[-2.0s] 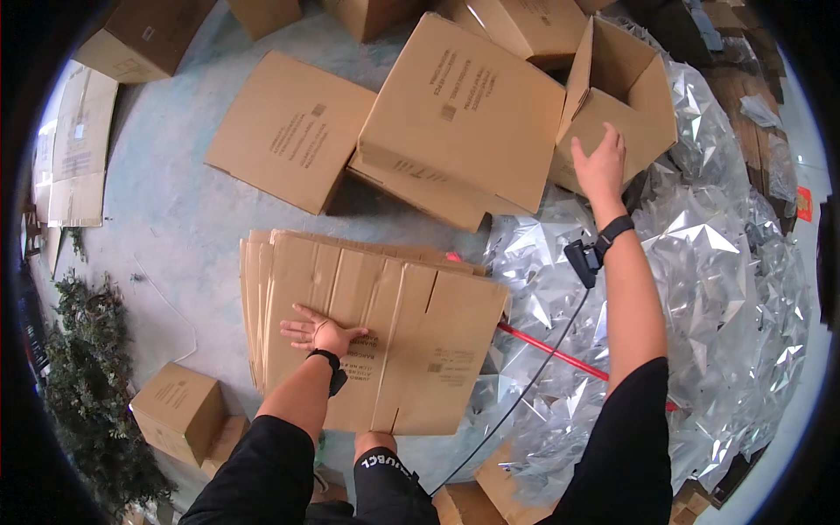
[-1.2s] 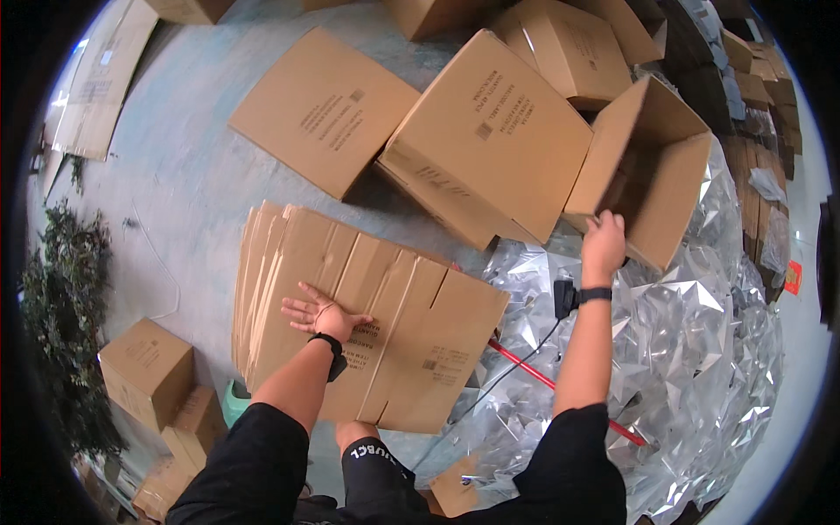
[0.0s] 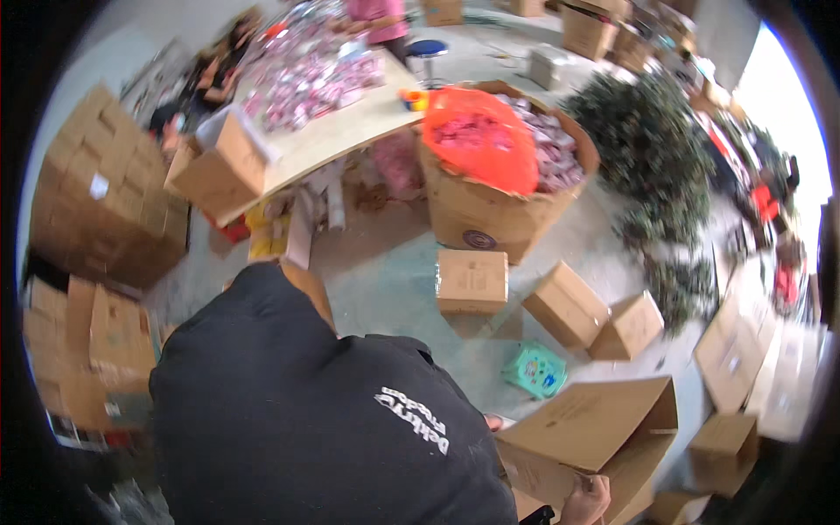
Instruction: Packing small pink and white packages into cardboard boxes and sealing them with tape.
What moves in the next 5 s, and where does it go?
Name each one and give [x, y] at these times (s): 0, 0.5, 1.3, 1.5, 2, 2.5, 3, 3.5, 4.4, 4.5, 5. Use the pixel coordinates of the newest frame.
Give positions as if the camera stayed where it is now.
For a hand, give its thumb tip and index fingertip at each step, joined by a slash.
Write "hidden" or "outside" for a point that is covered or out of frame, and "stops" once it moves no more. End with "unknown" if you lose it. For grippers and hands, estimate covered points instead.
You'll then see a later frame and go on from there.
open cardboard box: [591, 446] [383, 73] [298, 86] [302, 78] [301, 78] [306, 91] [300, 87] stops
left hand: [353, 354]/[348, 356] [337, 295]/[337, 301] [329, 204]/[331, 210] [324, 188]/[327, 194] [325, 171]/[327, 176] [322, 161]/[324, 166] [322, 236]/[325, 244] [298, 256]/[301, 263] [272, 113]/[271, 109] [282, 127]/[284, 117] [286, 124]/[286, 126]
right hand: [586, 483]/[589, 477] [542, 84]/[556, 73] [354, 45]/[354, 43] [358, 36]/[355, 39] [359, 44]/[354, 46] [368, 68]/[361, 70] [356, 64]/[352, 66] [341, 23]/[343, 33] [318, 108]/[321, 109] [321, 103]/[322, 105] [317, 59]/[320, 57]

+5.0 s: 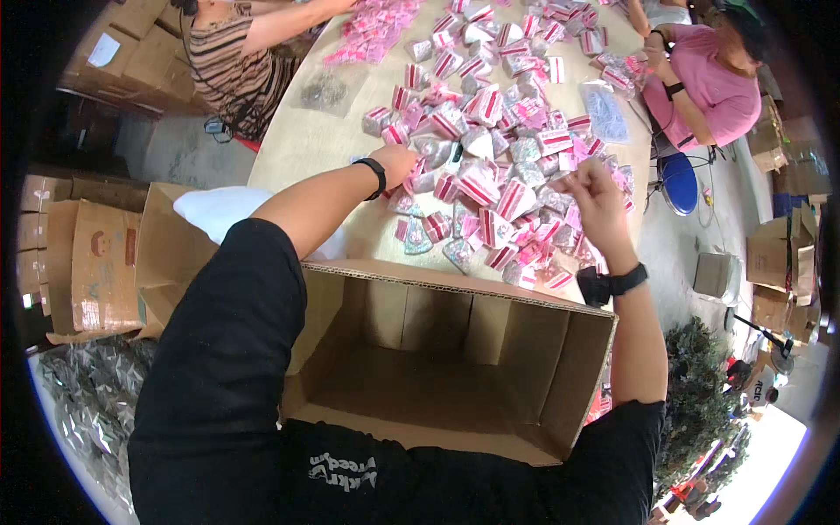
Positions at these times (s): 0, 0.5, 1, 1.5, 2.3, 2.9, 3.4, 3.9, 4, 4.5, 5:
open cardboard box: [440, 361] [440, 361] [440, 361] [440, 361] [440, 361] [448, 350] [464, 351] [455, 326] [457, 328] [458, 349] [457, 351]
bundle of pink and white packets: [417, 160] [390, 145] [263, 288] [334, 418] [404, 301] [404, 301] [404, 301] [404, 301] [404, 301] [404, 301] hidden
bundle of pink and white packets: [505, 210] [487, 197] [482, 172] [703, 263] [494, 338] [480, 326] stops
bundle of pink and white packets: hidden hidden hidden hidden [442, 115] [442, 115] [451, 129] [370, 40] [363, 22] [455, 249] [406, 318]
left hand: [405, 171]/[403, 170] [363, 102]/[352, 100] unknown
right hand: [567, 177]/[579, 185] [486, 183]/[493, 147] [492, 163]/[500, 155] unknown

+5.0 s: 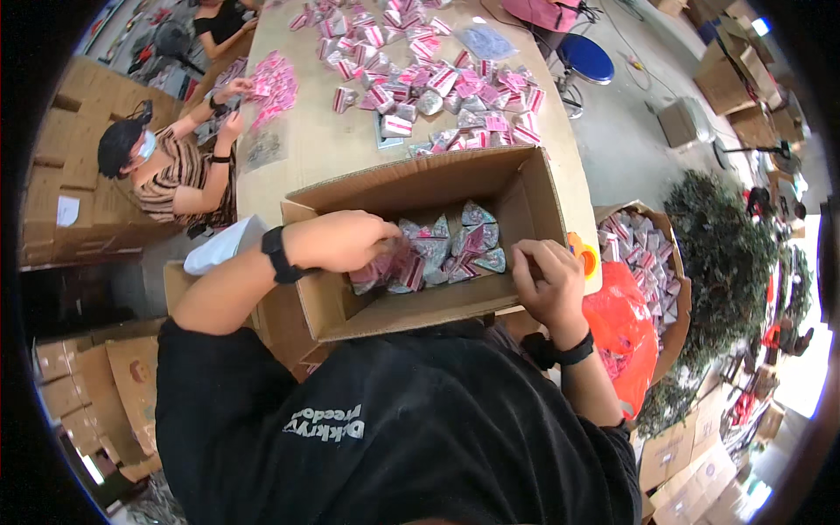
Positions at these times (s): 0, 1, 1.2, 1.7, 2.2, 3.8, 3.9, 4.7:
open cardboard box: [427, 243] [430, 246] [432, 243] [392, 260] stops
bundle of pink and white packets: [492, 129] [492, 129] [461, 146] [475, 92] [455, 278] [394, 298] stops
stack of white paper sheets: [226, 245] [226, 245] [226, 245] [226, 245] [254, 232] [230, 259] [237, 258] [249, 261]
left hand: [381, 252]/[396, 237] [326, 306]/[304, 275] [331, 296]/[316, 271] [248, 293]/[234, 274] [282, 262]/[272, 268] [204, 316]/[199, 308] [210, 319]/[204, 311] [245, 277]/[235, 253]
right hand: [520, 253]/[523, 252] [456, 150]/[454, 117] [465, 160]/[452, 141] [547, 57]/[522, 39] [545, 225]/[533, 206] [430, 295]/[432, 288] [424, 290]/[426, 283] [407, 308]/[408, 299]

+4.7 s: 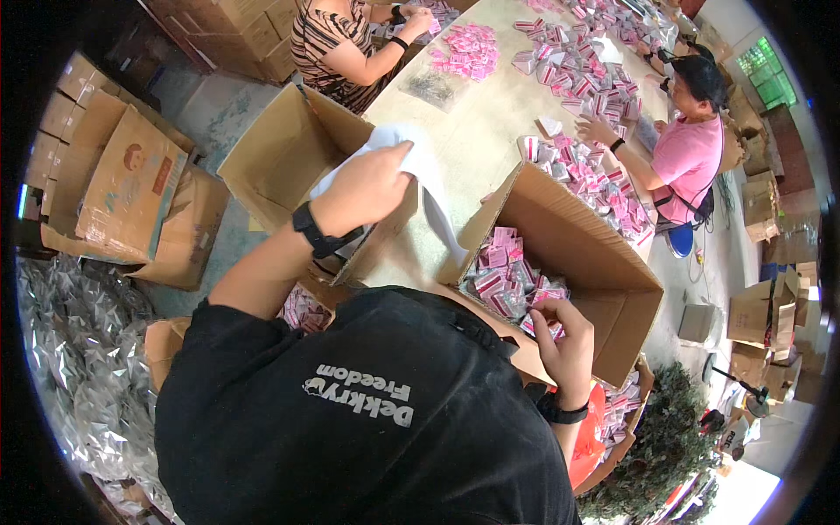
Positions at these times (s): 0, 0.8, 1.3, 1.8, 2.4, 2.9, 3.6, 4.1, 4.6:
stack of white paper sheets: [407, 164] [398, 208] [391, 204] [398, 212] [292, 156] [286, 146] [396, 175] stops
white paper sheet: hidden hidden hidden hidden [511, 257] [550, 288] [555, 311] [558, 277] [532, 255]
left hand: [403, 173]/[408, 146] [327, 216]/[327, 158] [434, 238]/[436, 216] [398, 241]/[429, 219] [229, 123]/[228, 122] [218, 107]/[211, 126] [324, 198]/[354, 170] [459, 212]/[450, 173] [445, 225]/[454, 231]
right hand: [537, 312]/[541, 306] [474, 192]/[449, 206] [448, 223]/[424, 253] [432, 243]/[422, 256] [669, 304]/[674, 282] [737, 436]/[742, 421] [768, 413]/[773, 386] [507, 274]/[514, 274] [444, 258]/[456, 259]

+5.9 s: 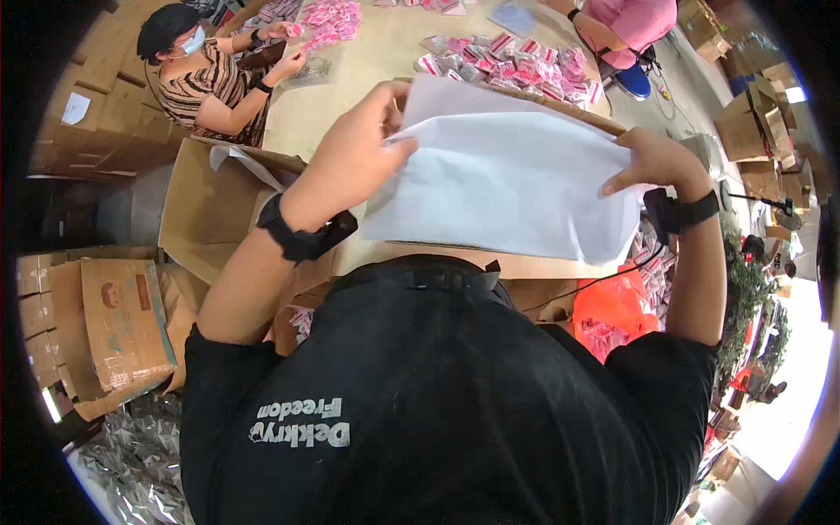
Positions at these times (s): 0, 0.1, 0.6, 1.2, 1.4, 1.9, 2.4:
white paper sheet: [505, 177] [522, 172] [503, 196] [489, 186] [507, 183] [491, 183] [497, 200]
left hand: [410, 143]/[408, 99] [441, 138]/[452, 90] [432, 180]/[446, 118] [348, 209]/[354, 189] [383, 201]/[394, 179] [389, 203]/[399, 189] [416, 221]/[421, 170]
right hand: [605, 200]/[613, 164] [608, 198]/[611, 154] [516, 219]/[532, 173] [498, 213]/[502, 174] [471, 224]/[482, 203] [480, 221]/[483, 206] [506, 247]/[510, 175]

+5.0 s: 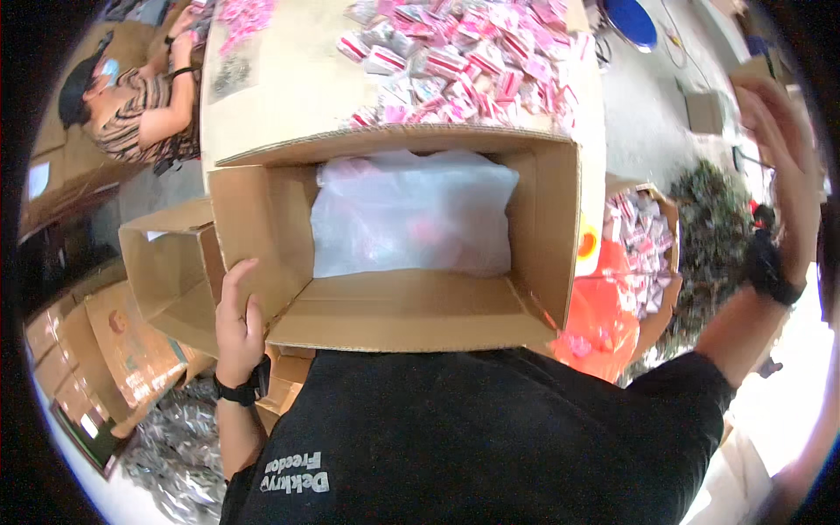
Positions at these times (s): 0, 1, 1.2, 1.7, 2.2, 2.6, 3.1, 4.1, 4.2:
open cardboard box: [400, 239] [376, 222] [368, 221] [398, 235] [397, 236] [375, 220] [356, 252] [404, 239] [401, 240]
bundle of pink and white packets: [518, 59] outside [519, 111] [438, 208] stops
bundle of pink and white packets: hidden hidden hidden [543, 75] [537, 93] [594, 68] [360, 192] [372, 219] [372, 219]
left hand: [249, 306]/[252, 267] [271, 271]/[277, 235] [270, 272]/[276, 237] [261, 281]/[267, 250] [257, 282]/[262, 249] [271, 263]/[277, 231] [275, 262]/[279, 230] [254, 283]/[253, 252] [255, 283]/[255, 252]
right hand: [706, 58]/[694, 44] outside [602, 131]/[564, 45] [591, 71]/[592, 62] [543, 87]/[555, 80] [643, 61]/[636, 39] [341, 172]/[314, 117] [535, 26]/[549, 9] [530, 30]/[539, 9]

